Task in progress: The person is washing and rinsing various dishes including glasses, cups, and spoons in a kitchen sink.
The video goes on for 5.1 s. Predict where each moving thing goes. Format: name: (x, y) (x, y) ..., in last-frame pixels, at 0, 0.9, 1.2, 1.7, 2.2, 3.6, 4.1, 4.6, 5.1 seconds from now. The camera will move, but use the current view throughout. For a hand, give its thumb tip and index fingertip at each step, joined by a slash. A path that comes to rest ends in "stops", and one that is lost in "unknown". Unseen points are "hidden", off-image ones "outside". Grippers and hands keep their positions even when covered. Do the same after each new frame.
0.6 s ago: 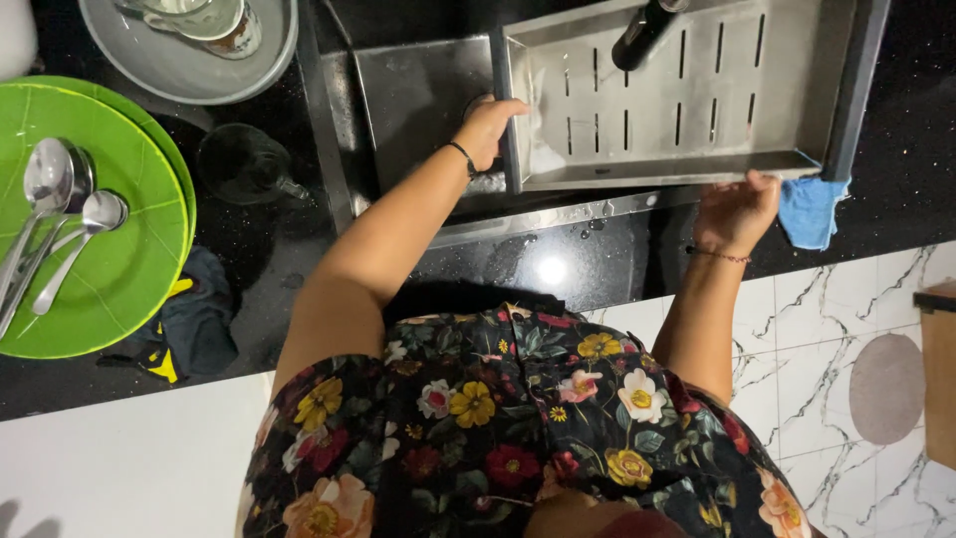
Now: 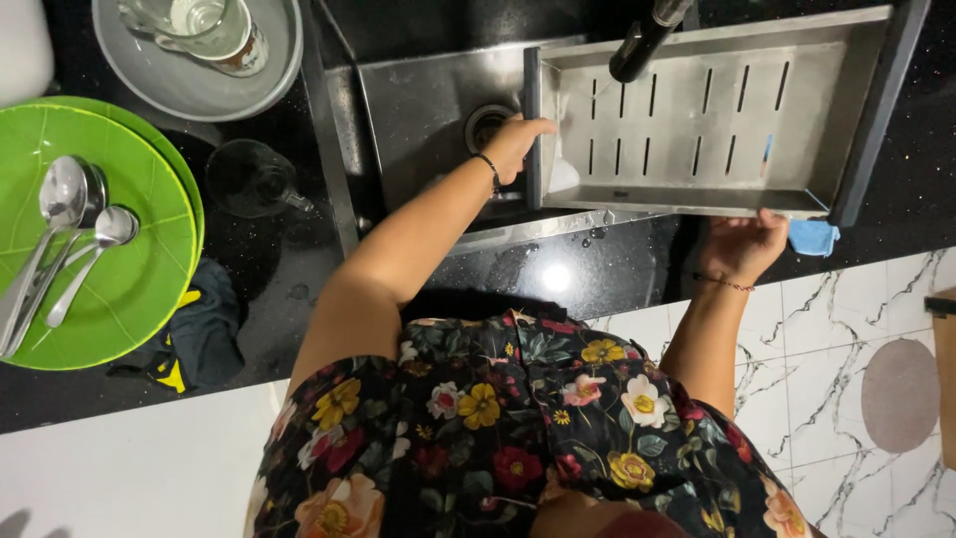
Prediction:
slotted stainless steel drainer tray: (705, 120) (718, 70) (736, 77) (742, 84) (671, 91) (631, 140) (558, 134) (528, 123) (507, 99)
left hand: (552, 130)/(550, 124) (568, 79)/(564, 70) (578, 68)/(572, 55) (588, 70)/(576, 56) (531, 88)/(522, 80) (509, 137)/(502, 118) (439, 118)/(448, 99) (419, 135)/(419, 98) (408, 138)/(392, 92)
right hand: (768, 209)/(764, 202) (785, 168)/(779, 159) (801, 166)/(791, 149) (811, 172)/(801, 151) (766, 160)/(747, 143) (756, 192)/(726, 179) (682, 177)/(649, 174) (645, 158)/(629, 159) (629, 114)/(615, 111)

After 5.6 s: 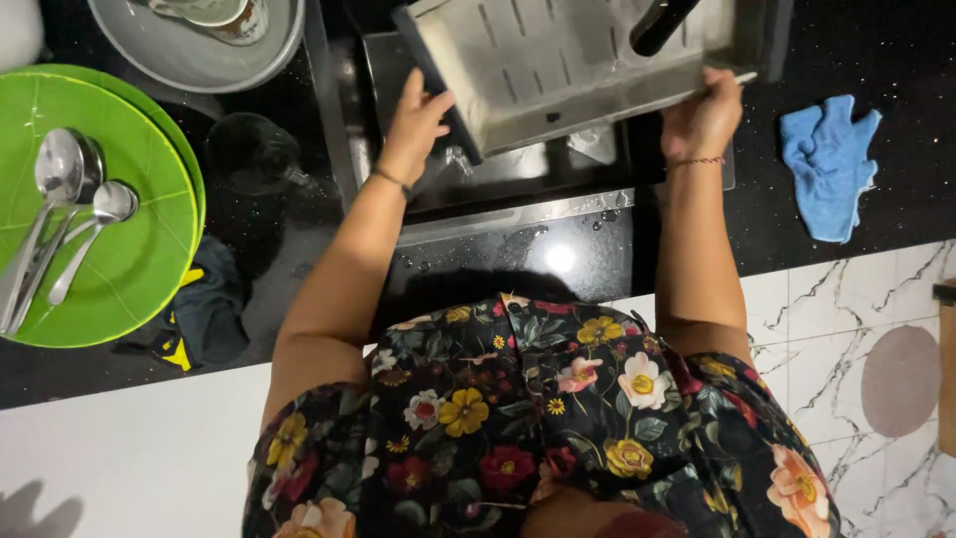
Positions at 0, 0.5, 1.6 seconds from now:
slotted stainless steel drainer tray: (583, 52) (669, 34) (565, 62)
left hand: (449, 92)/(421, 63) (520, 68)/(509, 42) (436, 55)/(427, 26)
right hand: (712, 72)/(713, 75) (774, 97)/(769, 103) (686, 97)/(662, 94)

